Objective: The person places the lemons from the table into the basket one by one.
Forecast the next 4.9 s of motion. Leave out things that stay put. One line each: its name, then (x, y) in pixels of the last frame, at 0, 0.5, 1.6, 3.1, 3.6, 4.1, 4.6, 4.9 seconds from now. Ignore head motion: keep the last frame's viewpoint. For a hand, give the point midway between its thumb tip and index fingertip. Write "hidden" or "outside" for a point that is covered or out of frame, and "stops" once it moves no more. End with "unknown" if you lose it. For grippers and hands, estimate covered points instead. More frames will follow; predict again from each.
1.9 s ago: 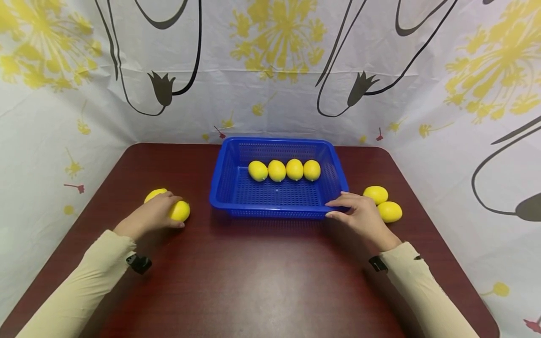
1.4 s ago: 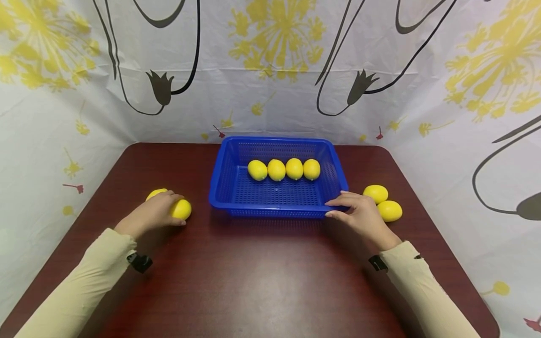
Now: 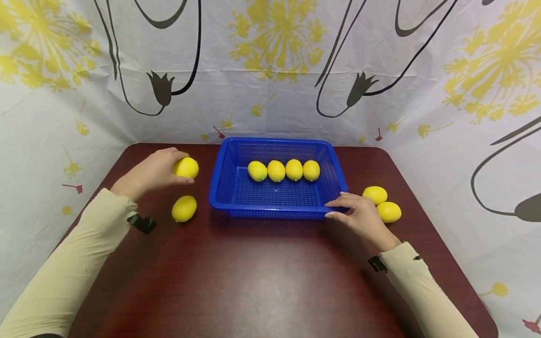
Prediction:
yellow lemon: (187, 169) (193, 161) (209, 156) (255, 143) (277, 144) (292, 146) (304, 150) (308, 154)
left hand: (195, 172) (201, 164) (219, 157) (268, 146) (289, 148) (304, 150) (315, 153) (319, 156)

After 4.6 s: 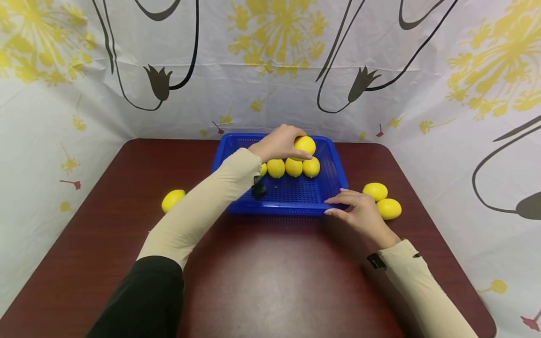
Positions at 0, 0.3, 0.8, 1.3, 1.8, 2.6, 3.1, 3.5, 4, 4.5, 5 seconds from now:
yellow lemon: (304, 146) (309, 150) (313, 165) (315, 166) (316, 168) (315, 178) (313, 181) (312, 181) (313, 184) stops
left hand: (316, 149) (320, 153) (323, 166) (324, 169) (325, 170) (322, 179) (322, 179) (323, 179) (322, 174) (319, 160) (311, 146)

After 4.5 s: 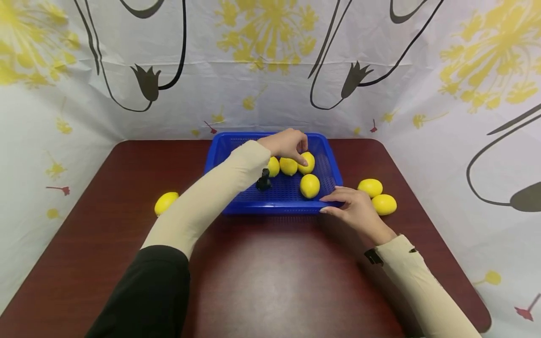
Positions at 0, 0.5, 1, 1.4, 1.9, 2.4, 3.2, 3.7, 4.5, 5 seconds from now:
left hand: (312, 158) (304, 144) (271, 138) (240, 136) (208, 149) (190, 177) (182, 205) (180, 203) (182, 198) (182, 197)

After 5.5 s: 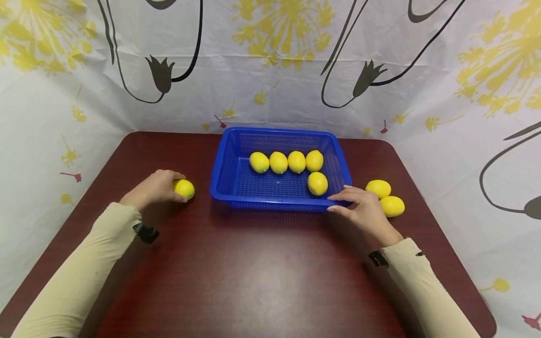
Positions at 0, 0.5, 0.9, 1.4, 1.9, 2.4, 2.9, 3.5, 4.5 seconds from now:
yellow lemon: (183, 190) (188, 160) (213, 146) (246, 140) (273, 141) (293, 146) (298, 156) (300, 166) (303, 170)
left hand: (191, 188) (197, 161) (222, 148) (259, 142) (285, 143) (305, 149) (311, 160) (311, 169) (310, 176)

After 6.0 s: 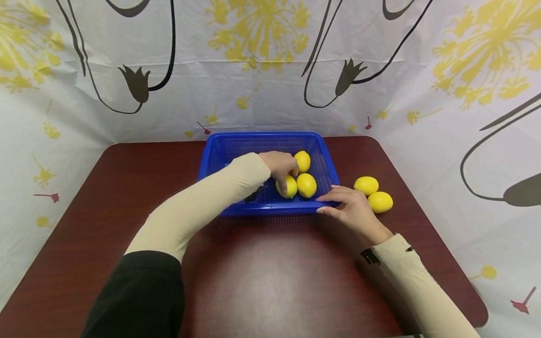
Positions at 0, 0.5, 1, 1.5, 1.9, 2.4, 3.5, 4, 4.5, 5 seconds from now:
yellow lemon: (287, 186) (263, 194) stops
left hand: (296, 185) (294, 168) (284, 160) (250, 159) (215, 175) (202, 206) (206, 212) stops
right hand: (323, 207) (322, 207) (322, 207) (323, 207) (322, 207) (322, 207) (321, 207) (349, 181) (360, 176) (366, 179)

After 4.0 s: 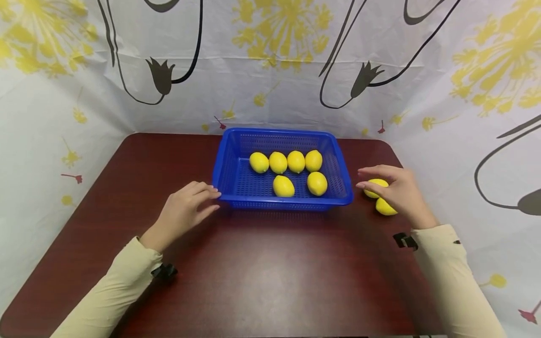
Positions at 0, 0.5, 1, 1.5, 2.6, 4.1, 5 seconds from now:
yellow lemon: (376, 189) (376, 189) (376, 189) (375, 187) (372, 187) (372, 166) (353, 148)
right hand: (363, 180) (374, 176) (378, 180) (377, 187) (374, 186) (374, 166) (354, 148)

